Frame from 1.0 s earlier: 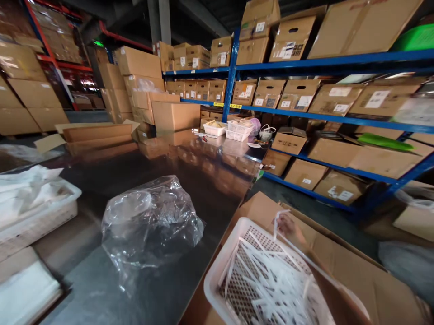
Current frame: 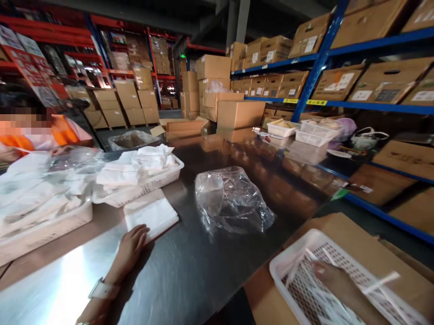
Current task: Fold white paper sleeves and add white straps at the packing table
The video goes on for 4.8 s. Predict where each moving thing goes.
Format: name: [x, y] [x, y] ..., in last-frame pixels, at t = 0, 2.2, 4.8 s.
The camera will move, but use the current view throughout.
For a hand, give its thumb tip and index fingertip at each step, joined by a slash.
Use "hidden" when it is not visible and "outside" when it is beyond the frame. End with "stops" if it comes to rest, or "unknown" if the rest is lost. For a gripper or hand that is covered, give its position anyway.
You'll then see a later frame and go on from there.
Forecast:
white paper sleeve: hidden [154, 215] [143, 292]
clear plastic bag: [232, 200] [229, 200] [234, 224]
left hand: [145, 231]/[149, 229] [142, 232]/[149, 232] [123, 320]/[141, 289]

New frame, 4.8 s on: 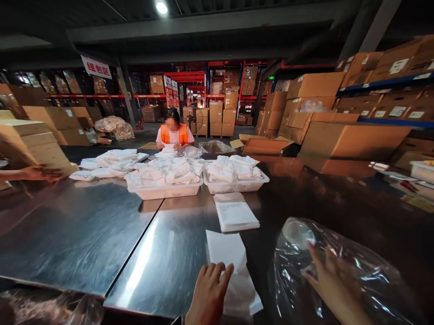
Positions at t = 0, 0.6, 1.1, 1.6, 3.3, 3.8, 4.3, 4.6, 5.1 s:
white paper sleeve: [232, 271] [226, 271] [238, 251] [240, 261] [242, 268] [243, 270] [252, 284] [252, 286] [245, 285]
clear plastic bag: [339, 275] [316, 221] stops
left hand: [217, 280]/[232, 267] [202, 283]/[209, 287] [205, 246]/[209, 248] [215, 272]/[216, 271] [228, 291]/[212, 262] [228, 291]/[213, 261] [216, 300]/[217, 277] [231, 298]/[245, 290] [221, 306]/[225, 308]
right hand: [303, 268]/[307, 248] [237, 249]/[232, 229] [258, 244]/[248, 228] [266, 278]/[257, 259] [222, 300]/[224, 307] [284, 309]/[270, 308] unknown

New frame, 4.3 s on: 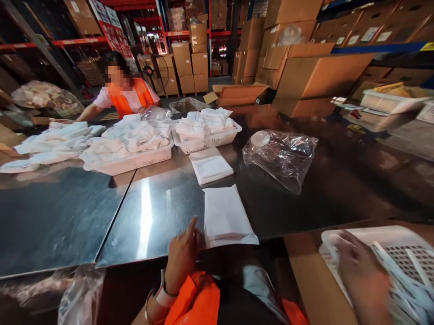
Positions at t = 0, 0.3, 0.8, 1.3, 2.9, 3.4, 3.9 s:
white paper sleeve: [227, 215] [227, 216] [222, 217] [222, 221] [215, 170] hidden hidden
left hand: [199, 233]/[199, 219] [211, 229]/[222, 220] [205, 236]/[208, 236] [201, 222]/[203, 234] [209, 177]/[210, 174] unknown

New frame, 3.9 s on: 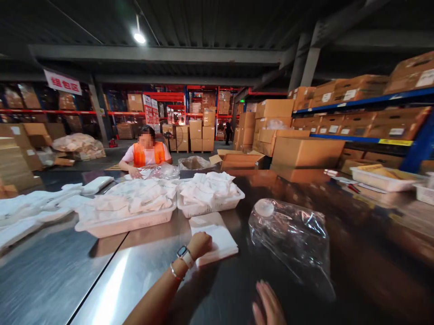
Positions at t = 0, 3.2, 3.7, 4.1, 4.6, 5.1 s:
white paper sleeve: [217, 243] [217, 239] [219, 238] [218, 257] [208, 300] [204, 291]
round clear plastic lid: [264, 209] hidden hidden [261, 318] outside hidden
left hand: [208, 242]/[208, 245] [213, 243]/[210, 241] [214, 248]/[211, 243] [212, 265]/[213, 266] [204, 312]/[206, 311] [207, 324]/[209, 322]

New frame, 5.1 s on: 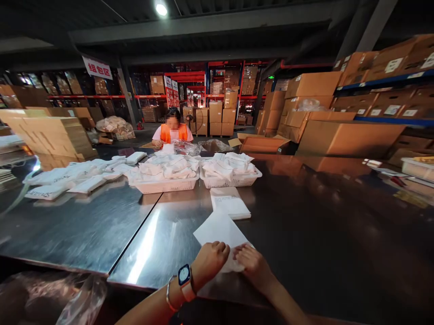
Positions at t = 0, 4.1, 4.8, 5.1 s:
white paper sleeve: [222, 237] [262, 247] [246, 246] [238, 242]
thin white paper strip: hidden [300, 288] [284, 266] [281, 275]
left hand: [224, 255]/[225, 255] [232, 274]/[243, 259] [246, 260]/[259, 255] [230, 270]/[244, 265]
right hand: [239, 257]/[233, 262] outside [293, 268]/[291, 276] [296, 284]/[299, 305]

